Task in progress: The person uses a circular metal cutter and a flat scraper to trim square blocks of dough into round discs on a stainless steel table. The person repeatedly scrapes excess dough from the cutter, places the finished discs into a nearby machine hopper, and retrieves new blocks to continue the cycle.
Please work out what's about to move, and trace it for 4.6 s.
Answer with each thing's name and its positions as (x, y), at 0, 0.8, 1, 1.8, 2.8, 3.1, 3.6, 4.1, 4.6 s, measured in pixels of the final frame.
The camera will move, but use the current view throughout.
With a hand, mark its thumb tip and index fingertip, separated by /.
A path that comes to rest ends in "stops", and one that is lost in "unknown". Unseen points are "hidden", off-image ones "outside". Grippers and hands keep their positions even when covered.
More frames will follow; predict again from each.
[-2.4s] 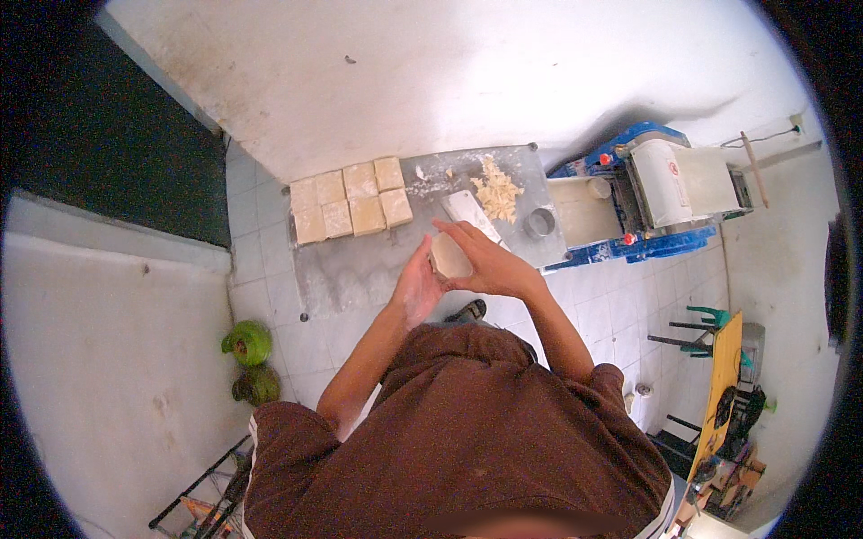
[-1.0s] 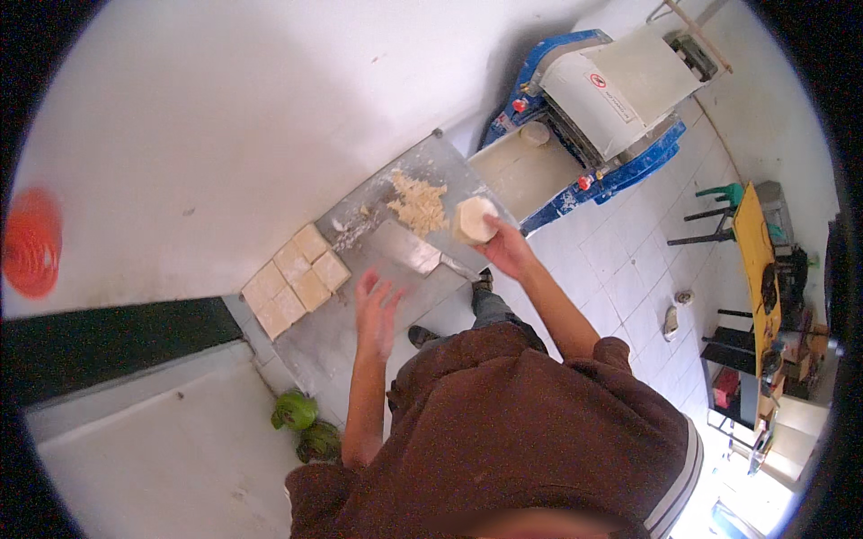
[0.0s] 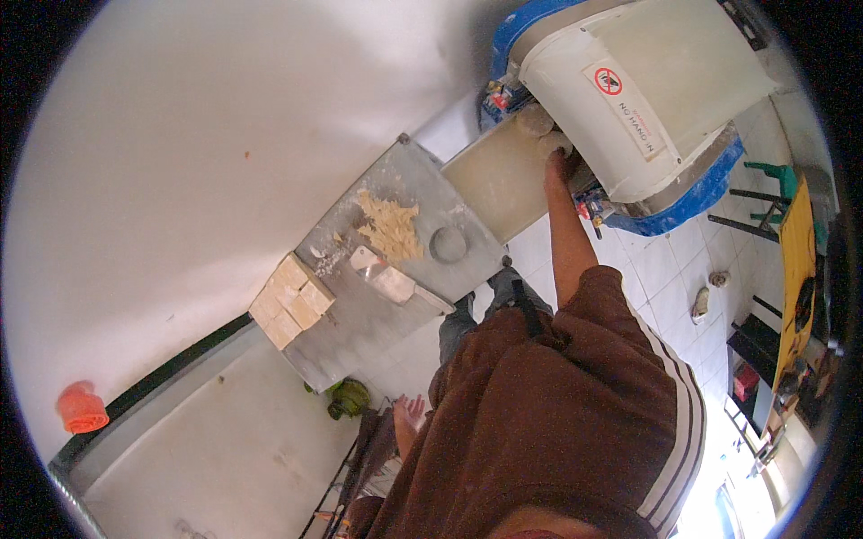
left hand: (400, 394)/(404, 396) (400, 396)/(403, 397) (394, 396)/(396, 395) (402, 389)/(403, 388) (302, 312)/(294, 319) (302, 308)/(294, 314) (304, 300)/(300, 299) (305, 303)/(304, 307) (309, 307)/(312, 310)
right hand: (559, 144)/(580, 142) (555, 146)/(578, 143) (541, 137)/(567, 128) (497, 157)/(517, 132) (341, 343)/(337, 329) (354, 335)/(348, 321) (391, 328)/(388, 312) stops

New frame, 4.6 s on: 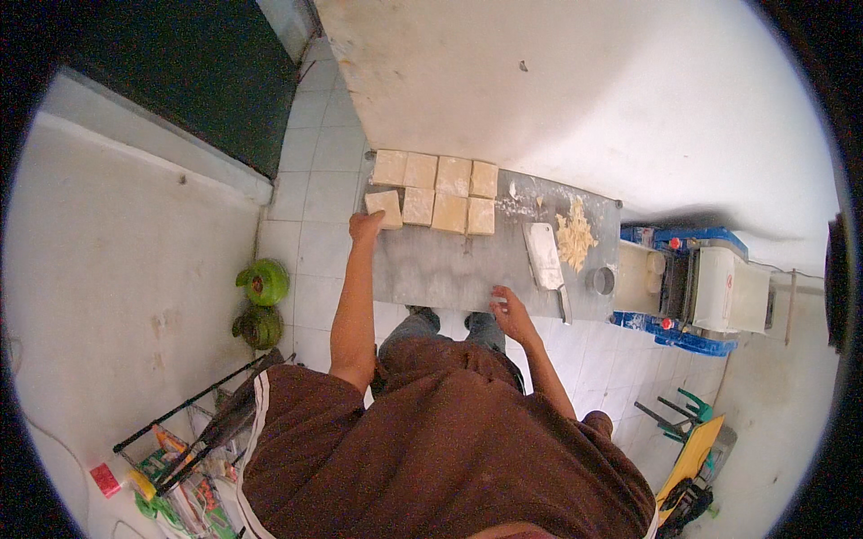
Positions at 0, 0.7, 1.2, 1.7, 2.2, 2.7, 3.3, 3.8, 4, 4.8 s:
pale block of dough sheets: (384, 209) (470, 269) (489, 274) (488, 274) (496, 276) (497, 275) (499, 275) (499, 272) stops
left hand: (382, 212)/(372, 216) (467, 276)/(452, 260) (469, 282)/(463, 258) (470, 289)/(466, 261) (477, 287)/(477, 260) (479, 287)/(477, 260) (477, 291)/(471, 256) (484, 289)/(487, 266) (484, 287)/(482, 260) (507, 273)/(477, 243)
right hand: (493, 304)/(495, 289) (500, 297)/(504, 283) (493, 286)/(502, 272) (494, 278)/(505, 262) (501, 285)/(514, 268) (503, 282)/(515, 267) (491, 288)/(516, 261) (486, 294)/(496, 247) (487, 292)/(501, 247) (554, 295)/(560, 288)

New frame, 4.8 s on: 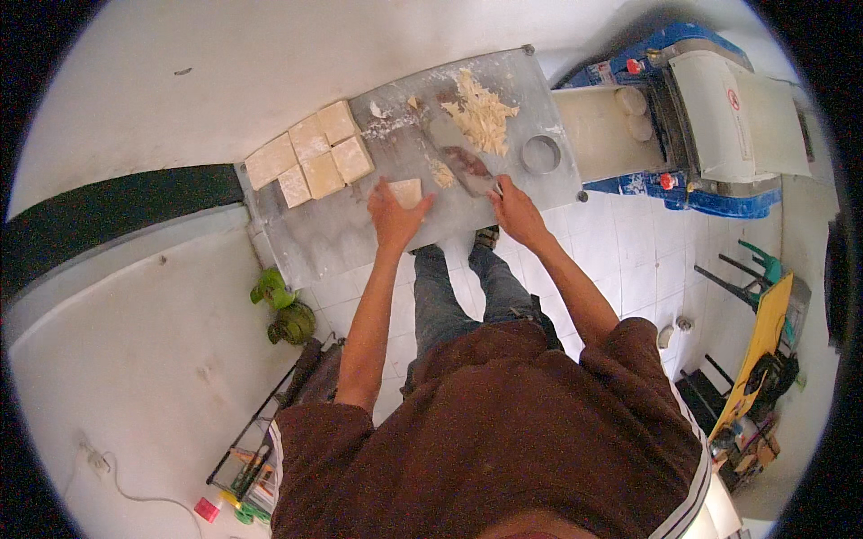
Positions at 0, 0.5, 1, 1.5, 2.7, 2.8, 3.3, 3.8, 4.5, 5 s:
pale block of dough sheets: (405, 197) (401, 202) (430, 185) (433, 187) stops
flat steel cleaver: (457, 158) (452, 165) (483, 115) (591, 113) (549, 138) (543, 140) (516, 140) stops
circular metal ring cutter: (541, 155) (541, 155) (541, 155) (541, 155) (541, 155) (541, 155) (541, 155) (454, 206) (448, 204) (445, 203)
left hand: (426, 195)/(382, 179) (407, 201)/(378, 200) (438, 193)/(409, 188) (542, 181)/(538, 147) (455, 210)/(404, 177) (450, 217)/(403, 171) (443, 230)/(392, 190) (432, 230)/(401, 195) (422, 220)/(408, 188) (421, 217)/(408, 186)
right hand: (491, 195)/(498, 183) (493, 193)/(496, 180) (513, 156)/(521, 146) (602, 166)/(600, 163) (561, 180)/(580, 177) (559, 177)/(578, 169) (466, 190)/(466, 166) (438, 230)/(463, 166) (440, 221)/(455, 166) (442, 221)/(453, 169)

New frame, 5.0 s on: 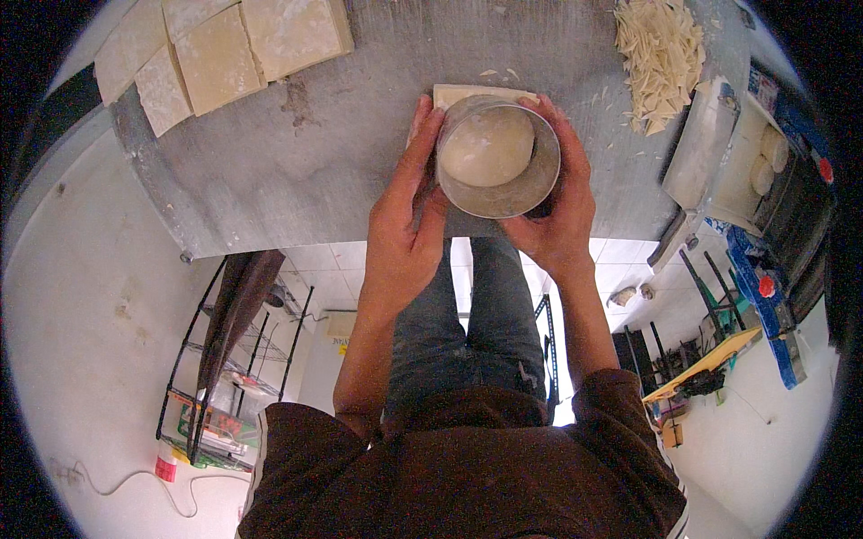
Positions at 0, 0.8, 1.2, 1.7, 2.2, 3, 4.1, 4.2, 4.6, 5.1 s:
pale block of dough sheets: (484, 139) (482, 140) (480, 140) (480, 140) (479, 141) (502, 133) stops
flat steel cleaver: (701, 146) (701, 146) (701, 146) (701, 146) (701, 146) (737, 157) (501, 122) (525, 142) (499, 115) (514, 124)
circular metal ring cutter: (496, 156) (494, 157) (490, 156) (491, 156) (489, 157) (489, 158) (462, 167) (462, 170) (465, 166) (470, 163)
left hand: (443, 183)/(434, 109) (435, 187)/(428, 113) (434, 188)/(426, 111) (436, 183)/(427, 110) (430, 187)/(424, 113) (523, 193)/(453, 78) (501, 192)/(420, 110) (502, 190)/(419, 110) (508, 186)/(423, 102) (522, 179)/(429, 97)
right hand: (480, 195)/(547, 104) (480, 195)/(541, 107) (478, 192)/(534, 104) (479, 192)/(532, 104) (477, 195)/(536, 104) (687, 244)/(697, 238) (569, 266)/(558, 202) (578, 280)/(571, 214) (566, 243)/(558, 178) (573, 238)/(565, 182)

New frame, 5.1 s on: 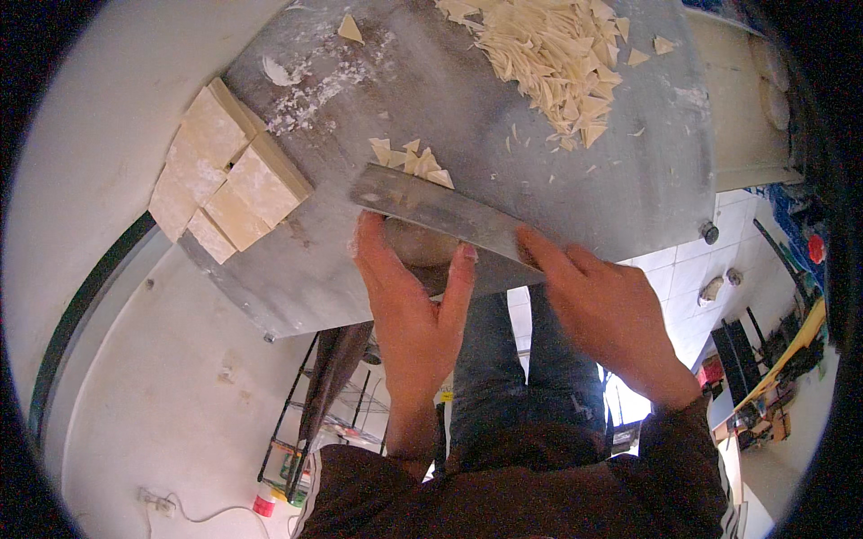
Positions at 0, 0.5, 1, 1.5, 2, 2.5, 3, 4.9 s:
pale block of dough sheets: (419, 234) (422, 231) (441, 257) (447, 258) (447, 258) (447, 258) (453, 254) (425, 262)
flat steel cleaver: (436, 210) (457, 153) (472, 233) (442, 242) (431, 231) (428, 219) (502, 173) (453, 250)
circular metal ring cutter: (418, 252) (417, 245) (433, 274) (438, 282) (438, 277) (438, 273) (441, 269) (418, 279)
left hand: (467, 250)/(373, 210) (383, 241)/(349, 185) (422, 305)/(374, 266) (476, 285)/(398, 240) (476, 283)/(400, 237) (479, 278)/(401, 232) (424, 275)/(368, 219) (452, 285)/(378, 238)
right hand: (551, 281)/(525, 231) (559, 249)/(542, 200) (556, 344)/(552, 288) (546, 327)/(524, 273) (541, 313)/(519, 260) (532, 296)/(509, 248) (578, 278)/(570, 233) (517, 336)/(506, 278)

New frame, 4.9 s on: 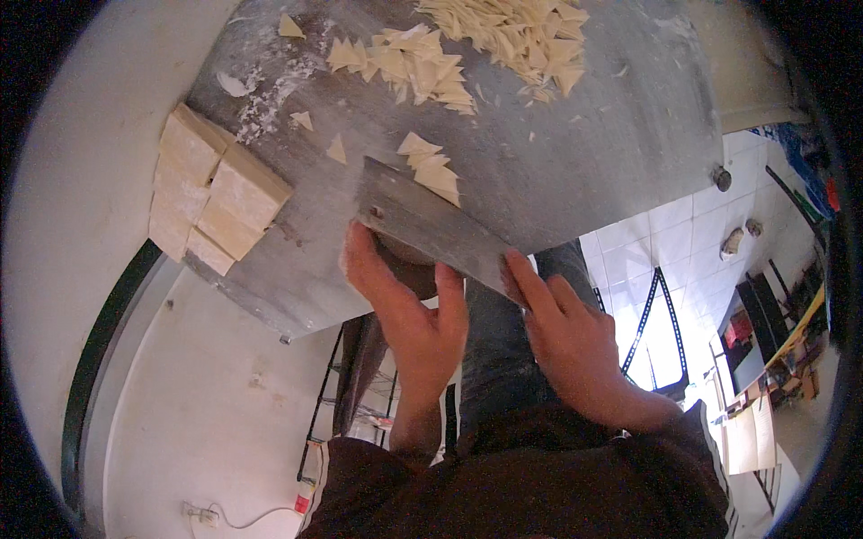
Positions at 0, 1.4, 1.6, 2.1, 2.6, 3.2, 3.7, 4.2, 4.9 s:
pale block of dough sheets: (411, 240) (403, 223) (404, 219) (402, 222) (402, 222) (402, 222) (412, 220) (414, 231) (413, 236)
flat steel cleaver: (434, 224) (452, 191) (415, 218) (371, 193) (384, 183) (412, 194) (440, 162) (403, 226) (389, 197)
circular metal ring cutter: (407, 259) (397, 236) (399, 246) (400, 244) (399, 241) (400, 238) (400, 240) (407, 263) (407, 254)
left hand: (444, 261)/(359, 223) (372, 257)/(313, 231) (438, 256)/(337, 215) (437, 252)/(353, 206) (438, 246)/(354, 206) (444, 242)/(360, 202) (359, 253)/(334, 214) (447, 266)/(355, 227) (447, 256)/(363, 217)
right hand: (524, 306)/(502, 246) (545, 299)/(529, 240) (538, 316)/(517, 257) (508, 291)/(483, 229) (511, 282)/(488, 226) (518, 284)/(500, 232) (548, 273)/(529, 217) (535, 302)/(506, 247) (512, 278)/(486, 222)

